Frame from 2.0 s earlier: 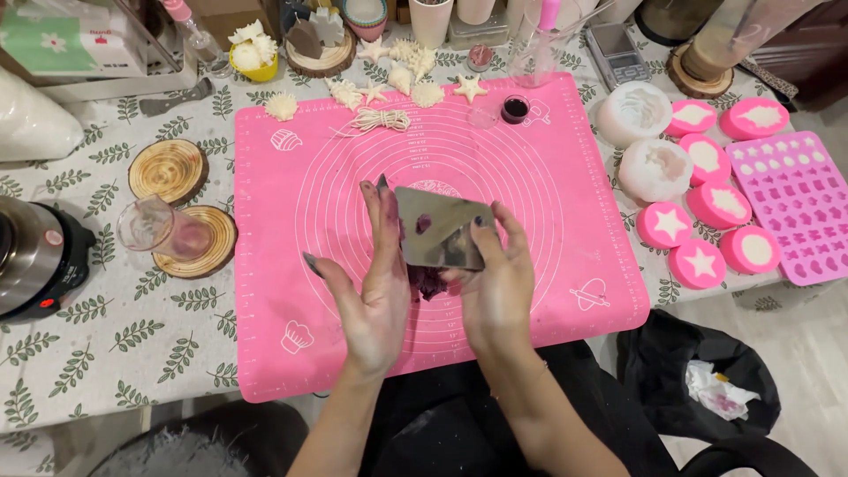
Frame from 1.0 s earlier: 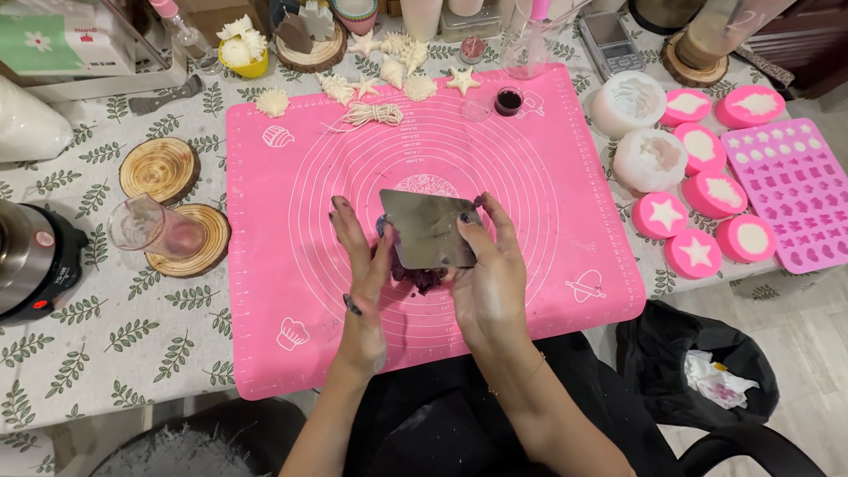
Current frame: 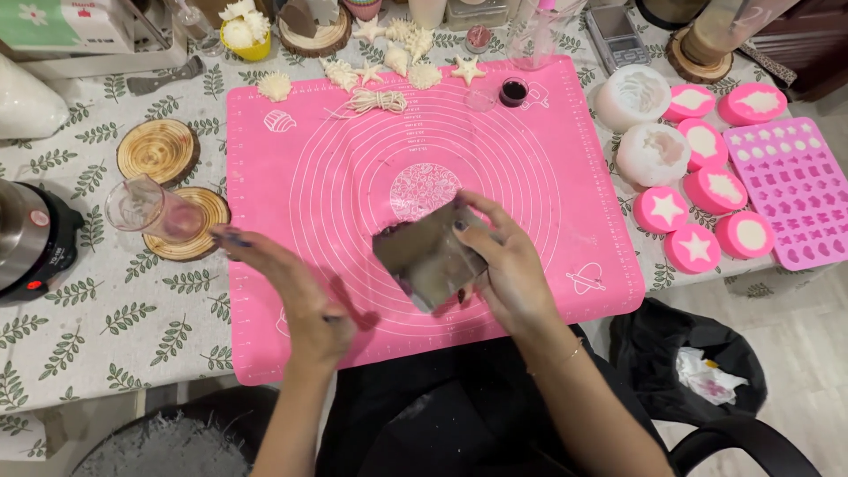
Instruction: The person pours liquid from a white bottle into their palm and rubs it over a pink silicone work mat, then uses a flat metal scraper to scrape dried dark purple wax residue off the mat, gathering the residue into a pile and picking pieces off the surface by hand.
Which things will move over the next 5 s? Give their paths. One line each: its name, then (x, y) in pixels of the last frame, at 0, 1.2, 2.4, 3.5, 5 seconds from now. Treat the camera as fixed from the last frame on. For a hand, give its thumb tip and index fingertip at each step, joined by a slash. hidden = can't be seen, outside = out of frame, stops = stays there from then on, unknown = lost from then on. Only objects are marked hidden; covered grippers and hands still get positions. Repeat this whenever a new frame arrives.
flat metal scraper: (431, 254) (444, 275) (504, 215) (457, 212) (445, 246)
left hand: (347, 310)/(256, 228) (424, 298)/(385, 191) (373, 235)/(371, 187) (372, 309)/(340, 193) (365, 328)/(364, 179)
right hand: (469, 223)/(470, 188) (454, 254)/(448, 191) (526, 213)/(544, 167) (499, 222)/(506, 193) (479, 236)/(479, 185)

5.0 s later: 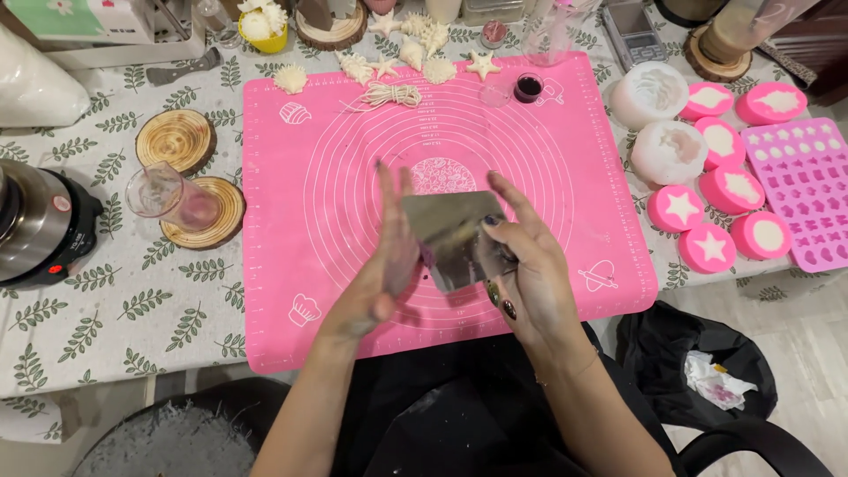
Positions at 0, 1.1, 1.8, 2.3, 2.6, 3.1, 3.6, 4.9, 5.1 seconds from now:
flat metal scraper: (457, 237) (494, 224) (460, 226) (475, 224) (465, 235) (469, 215) (505, 217) (474, 189) (470, 188)
left hand: (383, 311)/(379, 169) (392, 271)/(437, 211) (331, 263)/(418, 203) (439, 272)/(392, 182) (449, 264)/(403, 188) (429, 256)/(420, 202) (377, 275)/(257, 204) (437, 309)/(398, 200) (437, 311)/(400, 201)
right hand: (492, 227)/(492, 177) (525, 221)/(533, 182) (498, 236)/(507, 205) (514, 237)/(527, 203) (501, 246)/(516, 213) (505, 232)/(522, 203) (535, 215)/(565, 162) (500, 181)/(516, 105) (498, 179)/(513, 103)

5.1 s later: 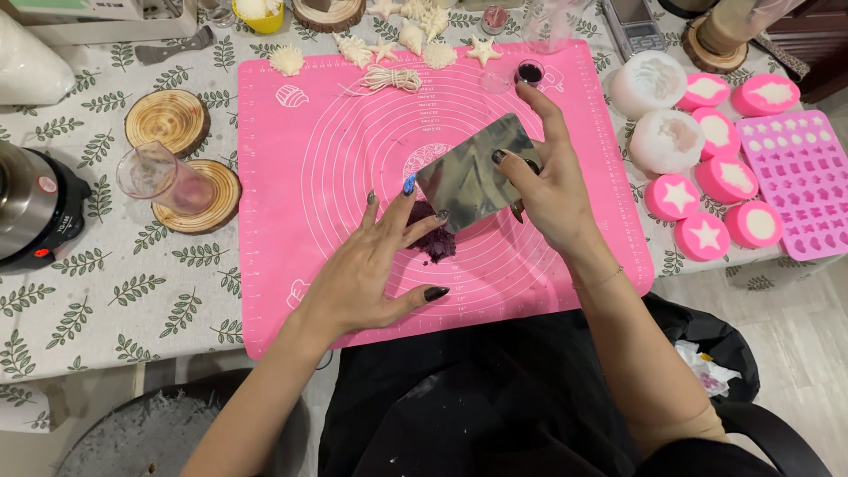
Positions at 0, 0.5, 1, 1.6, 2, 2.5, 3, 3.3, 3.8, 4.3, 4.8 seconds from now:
flat metal scraper: (478, 172) (540, 173) (544, 192) (556, 203) (556, 203) (553, 202) (510, 208) (469, 222) (478, 219) (528, 215) (551, 182)
left hand: (445, 297)/(408, 185) (451, 280)/(425, 200) (455, 283)/(433, 201) (452, 318)/(451, 244) (444, 318)/(439, 241) (446, 310)/(440, 237) (328, 229)/(385, 175) (345, 267)/(369, 174) (419, 322)/(366, 185) (430, 320)/(368, 176) (311, 223)/(281, 159)
right hand: (507, 163)/(524, 84) (566, 172)/(603, 113) (568, 193)/(603, 135) (580, 201)/(612, 150) (580, 200)/(612, 149) (575, 201)/(606, 148) (541, 215)/(549, 183) (504, 232)/(509, 204) (511, 223)/(503, 191) (562, 214)/(575, 160) (577, 174)/(598, 132)

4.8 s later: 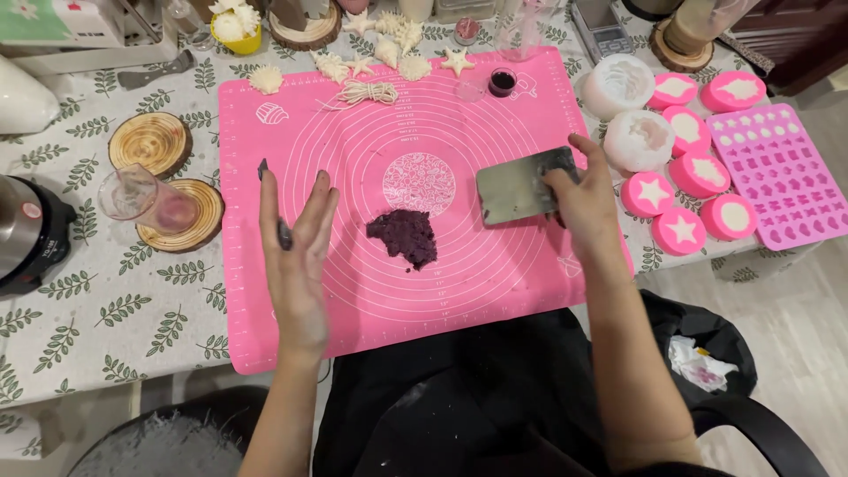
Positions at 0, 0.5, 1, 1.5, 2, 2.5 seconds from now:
flat metal scraper: (526, 186) (529, 195) (537, 193) (551, 196) (522, 202) (521, 191)
left hand: (289, 230)/(262, 173) (255, 218)/(283, 166) (270, 218)/(274, 171) (344, 220)/(317, 179) (351, 225)/(332, 186) (366, 226)/(366, 210)
right hand: (551, 177)/(569, 137) (555, 181)/(562, 148) (565, 179)/(574, 147) (576, 178)/(580, 148) (540, 185)/(556, 145) (426, 215)/(423, 212)

